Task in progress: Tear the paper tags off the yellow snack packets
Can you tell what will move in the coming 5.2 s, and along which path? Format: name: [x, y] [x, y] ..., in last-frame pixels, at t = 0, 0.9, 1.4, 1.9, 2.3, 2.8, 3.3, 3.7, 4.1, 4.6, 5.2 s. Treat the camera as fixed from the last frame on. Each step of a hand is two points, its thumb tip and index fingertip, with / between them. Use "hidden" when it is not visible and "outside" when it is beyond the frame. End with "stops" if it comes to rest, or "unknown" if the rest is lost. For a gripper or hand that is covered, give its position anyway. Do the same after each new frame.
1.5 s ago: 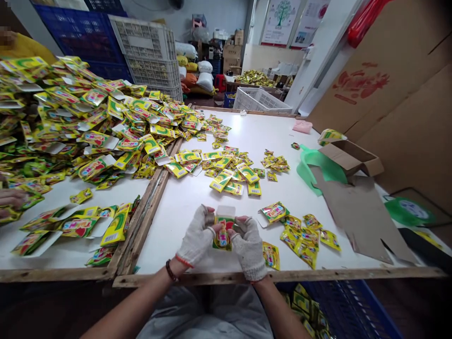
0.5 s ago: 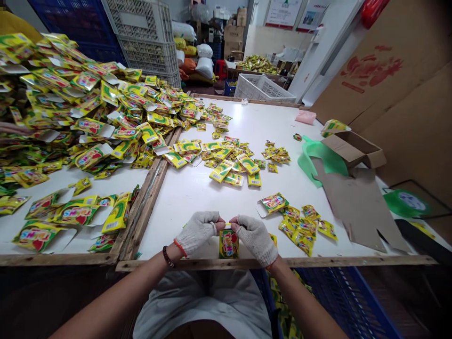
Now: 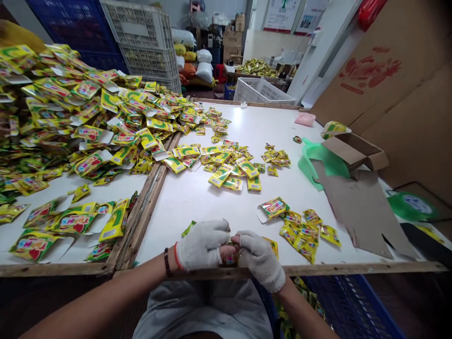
yellow snack box: [220, 175] [226, 238] [229, 250] [230, 248] [228, 252] [226, 255] hidden hidden hidden hidden hidden
yellow snack box: [233, 184] [233, 184] [233, 184] [233, 184] [233, 184] [233, 184] [236, 181] [239, 216] [219, 249] [215, 254] [213, 254]
left hand: [231, 245]/[230, 243] [225, 234]/[220, 224] [227, 240]/[226, 238] [228, 238]/[226, 241] [227, 235]/[227, 237] [225, 249]/[225, 256] [233, 185]/[238, 180] [232, 209]/[234, 206] [217, 238]/[220, 233] [217, 235]/[218, 234] [215, 251]/[216, 257]
right hand: [243, 244]/[232, 239] [227, 238]/[226, 228] [240, 241]/[239, 246] [238, 237]/[237, 220] [234, 239]/[226, 234] [234, 255]/[222, 243] [340, 237]/[324, 239] [246, 219]/[243, 209] [232, 240]/[227, 232] [227, 235]/[222, 236] [225, 253]/[215, 245]

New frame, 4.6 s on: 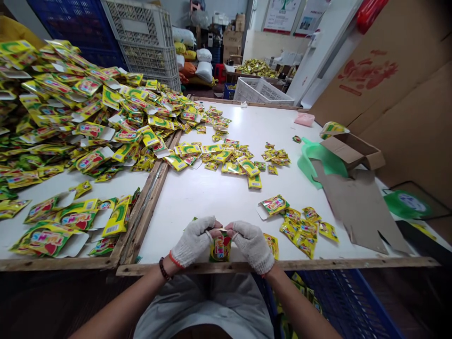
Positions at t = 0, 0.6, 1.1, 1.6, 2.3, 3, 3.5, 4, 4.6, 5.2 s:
yellow snack box: [273, 206] [273, 206] [273, 206] [246, 212] [220, 242] [219, 245] [220, 246] [219, 246] hidden hidden
yellow snack box: [249, 167] [249, 167] [249, 167] [249, 167] [249, 167] [249, 167] [249, 167] [249, 167] [245, 163] [232, 190]
yellow snack box: [232, 169] [232, 169] [232, 169] [232, 169] [232, 169] [232, 169] [232, 169] [232, 169] [224, 182] [215, 199]
left hand: [220, 230]/[221, 229] [218, 245]/[219, 252] [242, 220]/[242, 218] [250, 214]/[247, 206] [218, 229]/[216, 233] [218, 235]/[220, 237] [220, 229]/[218, 236] [219, 242]/[223, 247] [240, 164]/[237, 155] [211, 195]/[205, 179]
right hand: [230, 230]/[224, 231] [228, 247]/[218, 240] [299, 214]/[292, 205] [249, 218]/[251, 203] [229, 234]/[221, 230] [226, 234]/[216, 229] [223, 230]/[215, 230] [231, 241]/[215, 232] [245, 178]/[248, 163] [233, 197]/[231, 189]

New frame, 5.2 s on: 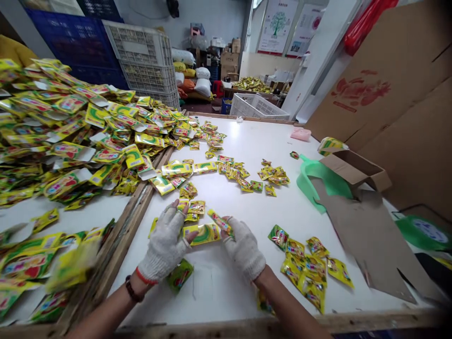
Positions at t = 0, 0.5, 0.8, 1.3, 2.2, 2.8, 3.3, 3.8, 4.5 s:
yellow snack box: [222, 224] [209, 303] [201, 318] [198, 325] outside hidden hidden hidden hidden
yellow snack box: [201, 234] [198, 240] [198, 240] [198, 240] [211, 235] [203, 289] [197, 303] [196, 311] [195, 318]
yellow snack box: [182, 207] [171, 222] stops
yellow snack box: [155, 229] [135, 314] stops
left hand: [196, 231]/[190, 210] [205, 295]/[204, 268] [199, 292]/[202, 289] [201, 288]/[203, 292] [211, 244]/[216, 225] [199, 288]/[193, 268] [191, 288]/[195, 265] [197, 286]/[199, 287] [182, 322]/[195, 311]
right hand: [223, 232]/[221, 220] [226, 295]/[228, 274] [215, 290]/[208, 288] [213, 287]/[206, 284] [326, 317]/[312, 316] [214, 291]/[216, 274] [209, 284]/[206, 267] [205, 284]/[200, 283] [212, 323]/[194, 313]

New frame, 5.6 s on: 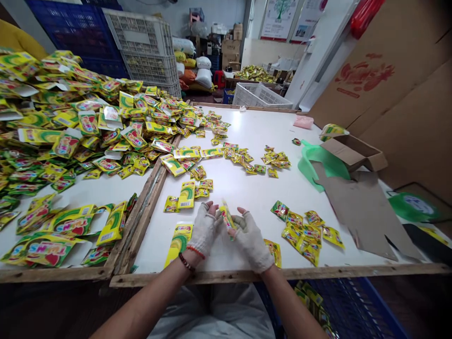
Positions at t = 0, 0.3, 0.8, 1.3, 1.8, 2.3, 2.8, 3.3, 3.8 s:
yellow snack box: [228, 220] [220, 237] [212, 251] [214, 251] [212, 255] [216, 254] [322, 286] hidden hidden
yellow snack box: [186, 196] [186, 196] [186, 196] [186, 196] [186, 196] [186, 196] [185, 194] [210, 225] [214, 246]
left hand: [215, 206]/[217, 201] [220, 227]/[211, 214] [211, 237]/[209, 240] [210, 234]/[210, 222] [211, 235]/[209, 245] [209, 235]/[210, 229] [191, 198]/[185, 189] [204, 216]/[207, 208] [210, 242]/[209, 228]
right hand: [232, 227]/[235, 207] [234, 238]/[235, 227] [224, 234]/[218, 235] [222, 236]/[219, 224] [218, 236]/[214, 237] [230, 243]/[220, 236] [266, 228]/[263, 228] [220, 223]/[216, 217] [231, 233]/[226, 232]

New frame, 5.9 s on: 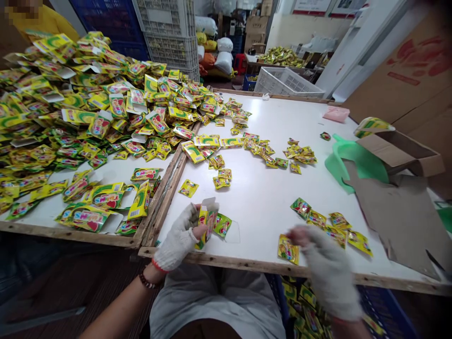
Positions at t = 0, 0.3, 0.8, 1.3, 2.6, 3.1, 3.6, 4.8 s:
yellow snack box: [204, 224] [232, 233] [231, 238] [228, 241] hidden hidden hidden hidden
yellow snack box: [139, 201] [139, 201] [139, 201] [139, 201] [132, 190] [235, 234] [233, 240] hidden
left hand: [210, 223]/[207, 207] [230, 231]/[230, 218] [226, 231]/[227, 218] [226, 228]/[231, 222] [134, 197]/[133, 190] [230, 227]/[227, 215] [230, 229]/[234, 224] [175, 201]/[176, 194]
right hand: [278, 235]/[275, 228] [236, 231]/[232, 222] [242, 234]/[241, 224] [238, 227]/[231, 223] unknown

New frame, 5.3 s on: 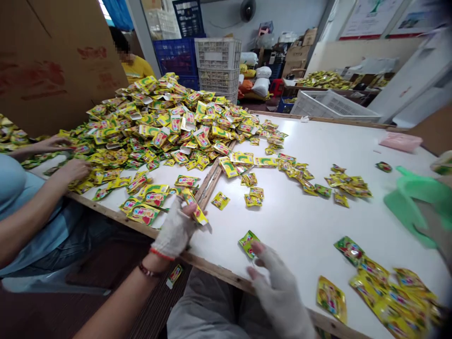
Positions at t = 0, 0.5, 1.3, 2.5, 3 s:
yellow snack box: [194, 208] [270, 261] [264, 267] hidden hidden
yellow snack box: hidden [160, 195] [160, 195] [150, 198] [256, 244]
left hand: [199, 205]/[194, 200] [268, 258]/[261, 241] [265, 249]/[264, 254] [159, 192]/[158, 191] [249, 244]/[250, 239]
right hand: [256, 268]/[259, 245] [274, 264]/[279, 246] [275, 251]/[267, 251] [290, 272]/[284, 270] [253, 247]/[247, 230]

